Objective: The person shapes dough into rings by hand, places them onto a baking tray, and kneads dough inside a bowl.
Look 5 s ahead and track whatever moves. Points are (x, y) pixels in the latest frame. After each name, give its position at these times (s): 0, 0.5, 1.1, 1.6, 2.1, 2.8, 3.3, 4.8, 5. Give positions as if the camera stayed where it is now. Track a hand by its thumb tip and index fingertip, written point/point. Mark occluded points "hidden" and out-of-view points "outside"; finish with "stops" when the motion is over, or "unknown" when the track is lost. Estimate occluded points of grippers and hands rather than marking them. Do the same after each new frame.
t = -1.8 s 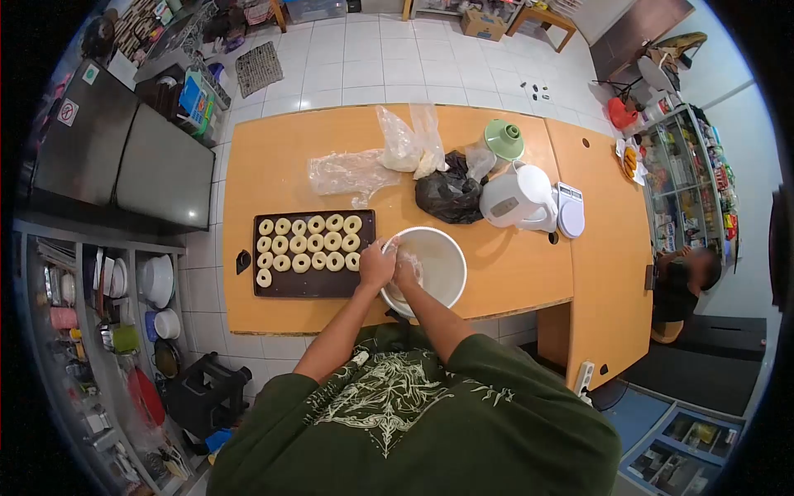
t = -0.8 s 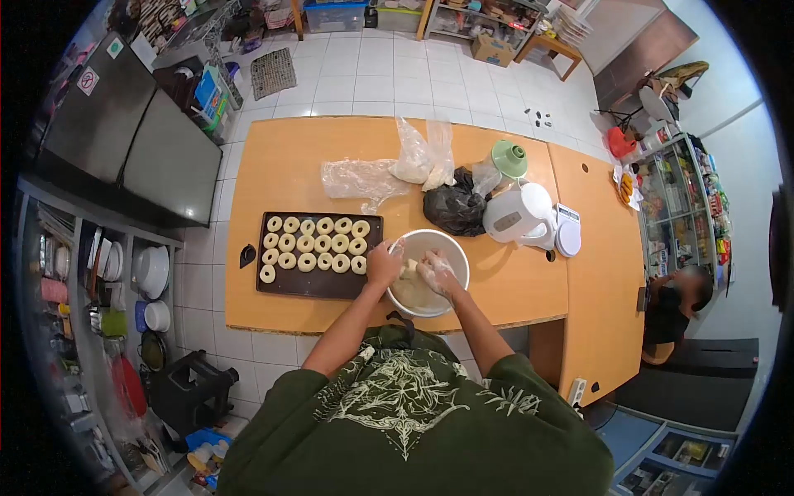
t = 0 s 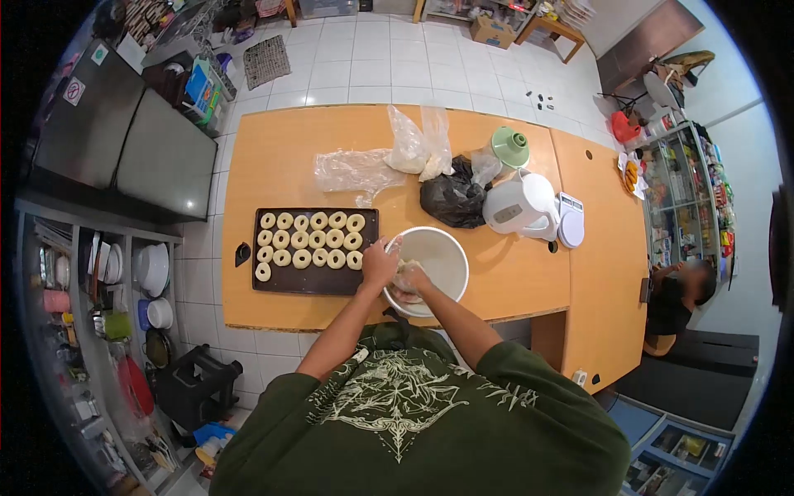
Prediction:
right hand: (391, 279)/(394, 279) (407, 243)/(395, 251) (401, 256)/(406, 254) (418, 311)/(414, 304) (392, 279)/(395, 293) (397, 244)/(397, 254) (411, 256)/(415, 253) (402, 258)/(415, 246) (397, 270)/(414, 246)

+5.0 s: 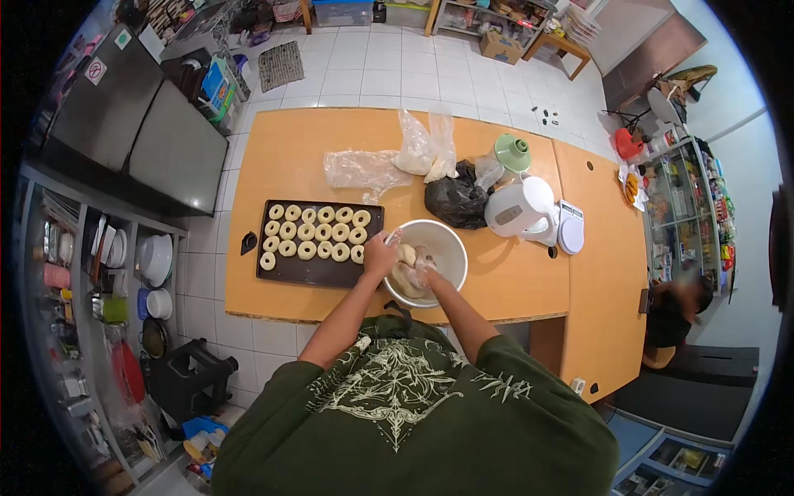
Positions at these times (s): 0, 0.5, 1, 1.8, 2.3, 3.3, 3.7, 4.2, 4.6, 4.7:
right hand: (399, 265)/(417, 244) (410, 283)/(427, 248) (408, 272)/(424, 246) (399, 268)/(405, 265) (407, 250)/(409, 245) (409, 280)/(409, 279) (419, 258)/(421, 257) (412, 252)/(422, 241) (408, 275)/(411, 266) (415, 280)/(418, 273)

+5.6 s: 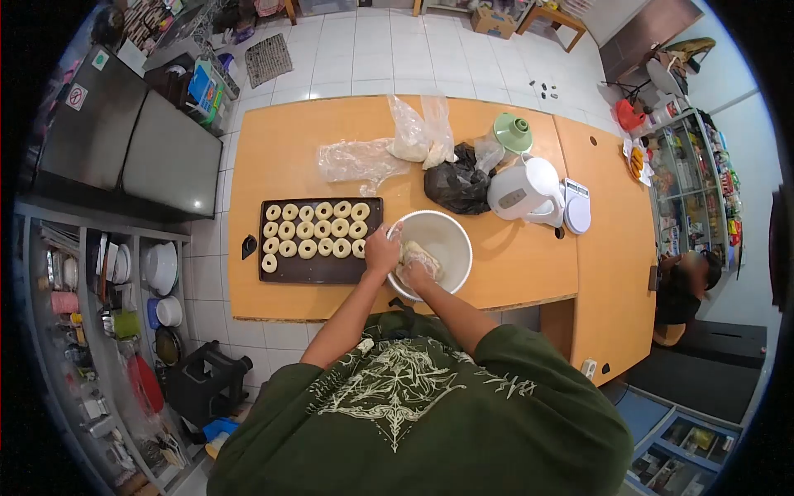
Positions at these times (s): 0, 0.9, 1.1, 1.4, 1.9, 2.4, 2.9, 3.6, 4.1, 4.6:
lump of dough: (416, 259) (413, 275) (407, 278) (409, 273) (414, 269) (411, 266) (417, 254) (408, 261) stops
right hand: (396, 264)/(404, 263) (409, 266)/(410, 258) (415, 283)/(415, 274) (398, 265)/(405, 262) (417, 237)/(421, 245) (409, 274)/(427, 268) (423, 266)/(420, 239) (405, 243)/(412, 240) (398, 264)/(410, 244) (408, 283)/(404, 260)

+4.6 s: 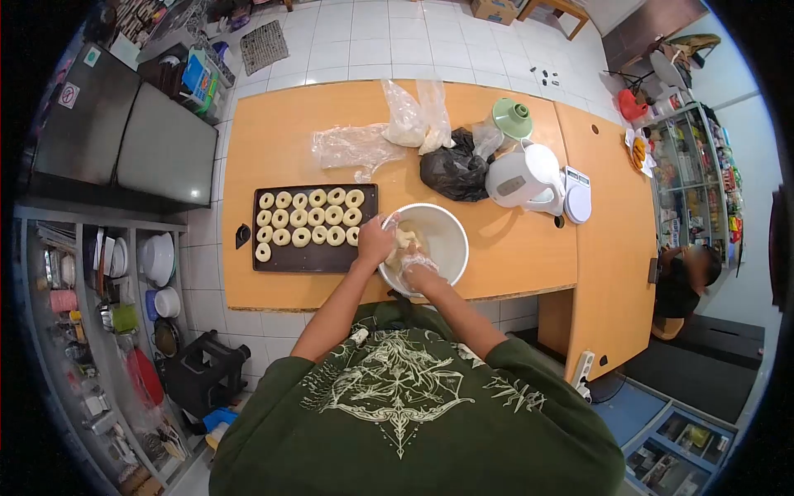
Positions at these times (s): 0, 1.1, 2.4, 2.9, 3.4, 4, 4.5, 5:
right hand: (403, 272)/(400, 248) (409, 208)/(413, 205) (401, 262)/(404, 260) (396, 232)/(396, 238) (408, 231)/(413, 237) (399, 243)/(406, 238) (411, 267)/(411, 262) (392, 245)/(401, 247)

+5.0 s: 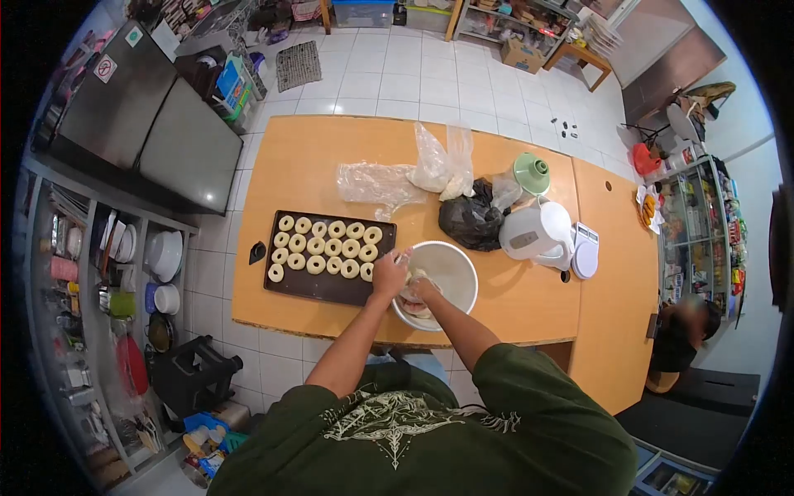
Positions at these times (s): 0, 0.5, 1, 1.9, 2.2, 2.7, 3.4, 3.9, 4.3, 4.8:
right hand: (403, 285)/(411, 287) (421, 263)/(411, 270) (410, 266)/(414, 258) (401, 292)/(409, 288) (399, 274)/(403, 272) (427, 268)/(433, 264) (423, 309)/(428, 308) (408, 284)/(410, 279) (417, 267)/(424, 265) (419, 254)/(423, 252)

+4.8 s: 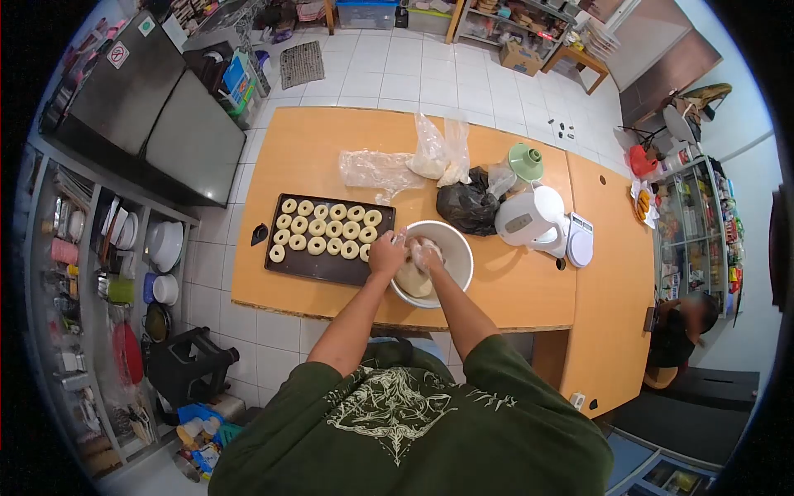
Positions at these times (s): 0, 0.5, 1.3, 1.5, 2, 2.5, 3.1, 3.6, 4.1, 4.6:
right hand: (417, 235)/(421, 234) (431, 290)/(432, 288) (413, 275)/(417, 273) (419, 279)/(424, 278) (414, 250)/(406, 261) (413, 241)/(401, 246) (430, 258)/(432, 256) (421, 292)/(423, 286) (408, 280)/(413, 280) (427, 263)/(426, 257)

